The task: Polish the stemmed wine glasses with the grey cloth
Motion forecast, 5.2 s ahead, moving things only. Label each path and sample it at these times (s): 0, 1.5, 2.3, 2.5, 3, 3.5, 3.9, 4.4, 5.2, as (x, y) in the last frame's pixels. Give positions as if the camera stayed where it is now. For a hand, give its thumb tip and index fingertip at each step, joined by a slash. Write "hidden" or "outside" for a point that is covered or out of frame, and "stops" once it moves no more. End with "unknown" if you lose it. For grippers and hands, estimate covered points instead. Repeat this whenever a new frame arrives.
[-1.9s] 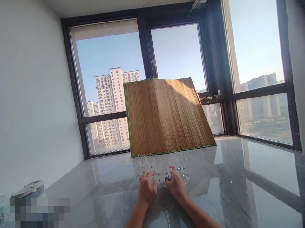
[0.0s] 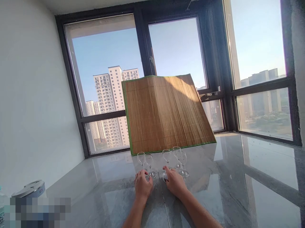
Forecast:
grey cloth: (165, 176) (165, 177) (168, 169) (165, 173) (164, 175) (162, 177) (162, 177) (164, 176) (167, 175)
stemmed wine glass: (148, 167) (148, 166) (154, 177) (156, 176) (154, 175) (157, 175) (161, 174) (170, 165) (171, 163)
left hand: (149, 177)/(149, 175) (149, 176)/(150, 172) (148, 179)/(153, 175) (149, 179)/(154, 175) (147, 178)/(152, 175) (157, 186)/(155, 168) unknown
right hand: (169, 180)/(164, 169) (168, 182)/(163, 168) (167, 171)/(168, 163) (165, 175)/(165, 165) (162, 172)/(164, 163) (158, 181)/(160, 166) (159, 181)/(160, 169) (172, 174)/(174, 164) (166, 177)/(165, 167)

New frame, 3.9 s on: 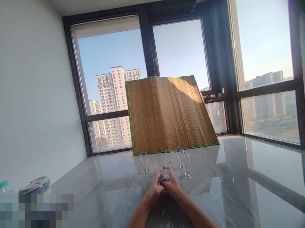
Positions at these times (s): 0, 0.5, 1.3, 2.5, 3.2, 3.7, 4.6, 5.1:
grey cloth: (165, 177) (167, 177) (170, 176) hidden (167, 174) (173, 173) (175, 202) (204, 164)
stemmed wine glass: (164, 174) (172, 166) (175, 165) stops
stemmed wine glass: (144, 163) (144, 163) (144, 163) (144, 165) (157, 174) (160, 174) stops
right hand: (162, 181)/(162, 169) (175, 174)/(176, 165) (169, 177)/(167, 168) (171, 188)/(165, 174) (171, 179)/(164, 165) (170, 177)/(169, 161) (178, 215)/(178, 187) (203, 162)/(207, 149)

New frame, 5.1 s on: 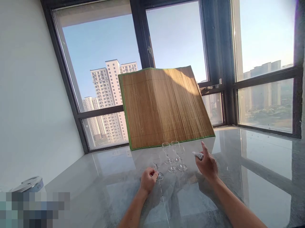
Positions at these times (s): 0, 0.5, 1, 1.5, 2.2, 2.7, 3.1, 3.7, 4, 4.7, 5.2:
grey cloth: (199, 156) (195, 159) (196, 160) (195, 160) (193, 160) stops
stemmed wine glass: (170, 159) (170, 159) (170, 159) (170, 159) (173, 158) (144, 165) (138, 165) stops
stemmed wine glass: (157, 168) (155, 165) (137, 160) (137, 156) stops
stemmed wine glass: (181, 158) (181, 158) (181, 158) (181, 158) (181, 158) (181, 158) (181, 158) (181, 158) (171, 166) (138, 173) (138, 174)
left hand: (157, 171)/(158, 177) (162, 179)/(163, 174) (143, 173)/(142, 169) (145, 173)/(143, 168) (178, 170)/(176, 165) (151, 179)/(151, 173) (143, 181)/(143, 177) (188, 175)/(187, 168) (182, 189)/(179, 181) (144, 192)/(145, 181) (176, 175)/(171, 164)
right hand: (198, 155)/(202, 141) (196, 158)/(197, 144) (196, 159)/(197, 145) (195, 160)/(196, 149) (194, 162)/(194, 145) (194, 162)/(192, 147) (194, 161)/(192, 148) (194, 161)/(193, 147) (195, 162)/(192, 148) (194, 162)/(191, 150) (194, 163)/(191, 150)

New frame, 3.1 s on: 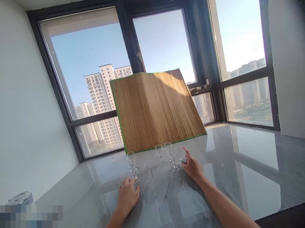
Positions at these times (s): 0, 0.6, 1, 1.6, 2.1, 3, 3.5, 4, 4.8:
grey cloth: (184, 160) (184, 160) (185, 160) (184, 161) (185, 160) (184, 161) (183, 161) (183, 161) (181, 167)
stemmed wine glass: (160, 155) (160, 155) (160, 155) (160, 155) (160, 155) (142, 158) stops
stemmed wine glass: (168, 152) (168, 152) (168, 152) (168, 152) (168, 152) (168, 152) (169, 152) (156, 161) (144, 167)
stemmed wine glass: (174, 158) (174, 159) (164, 168) (132, 178) stops
left hand: (138, 186)/(138, 181) (181, 175)/(180, 169) (174, 190)/(172, 182) (139, 197)/(139, 186) (169, 177)/(165, 166) (153, 170)/(148, 167) (177, 168)/(175, 158) (167, 176)/(162, 169) (153, 182)/(150, 174)
right hand: (186, 161)/(184, 148) (186, 161)/(185, 148) (187, 161)/(184, 148) (187, 162)/(184, 150) (187, 162)/(184, 151) (186, 162)/(183, 151) (187, 162)/(183, 151) (187, 162)/(183, 151) (186, 166)/(183, 155)

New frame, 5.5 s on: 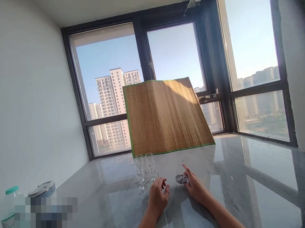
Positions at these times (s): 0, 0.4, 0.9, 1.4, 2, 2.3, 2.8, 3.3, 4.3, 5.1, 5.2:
grey cloth: (182, 179) (166, 181) (171, 183) (168, 184) (171, 177) (169, 182) (169, 184) (168, 182) (164, 183) (168, 181) (168, 181)
left hand: (167, 185)/(168, 182) (161, 178)/(163, 181) (165, 181)/(167, 183) (165, 183)/(166, 180) (161, 183)/(161, 175) (164, 184)/(168, 175) (163, 183)/(167, 179) (135, 180)/(129, 173) (143, 181)/(144, 183) stops
right hand: (187, 182)/(182, 164) (167, 182)/(166, 164) (170, 178)/(171, 166) (168, 174)/(169, 167) (168, 175)/(168, 167) (167, 179)/(166, 167) (169, 184)/(167, 168) (171, 188)/(163, 174) (161, 186)/(156, 173) (168, 186)/(163, 181) (168, 184)/(164, 179)

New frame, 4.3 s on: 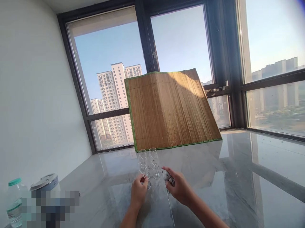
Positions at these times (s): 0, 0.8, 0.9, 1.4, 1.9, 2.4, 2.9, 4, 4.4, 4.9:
grey cloth: (169, 179) (173, 178) (174, 177) (174, 174) (171, 177) (167, 180) (173, 188) (192, 190) (184, 191) (197, 195)
right hand: (167, 182)/(161, 168) (174, 182)/(168, 177) (174, 181)/(169, 175) (174, 179)/(171, 173) (176, 183)/(173, 172) (168, 180)/(167, 172) (173, 176)/(173, 169) (192, 169)/(186, 161) (195, 192)/(182, 174) (199, 173)/(200, 168)

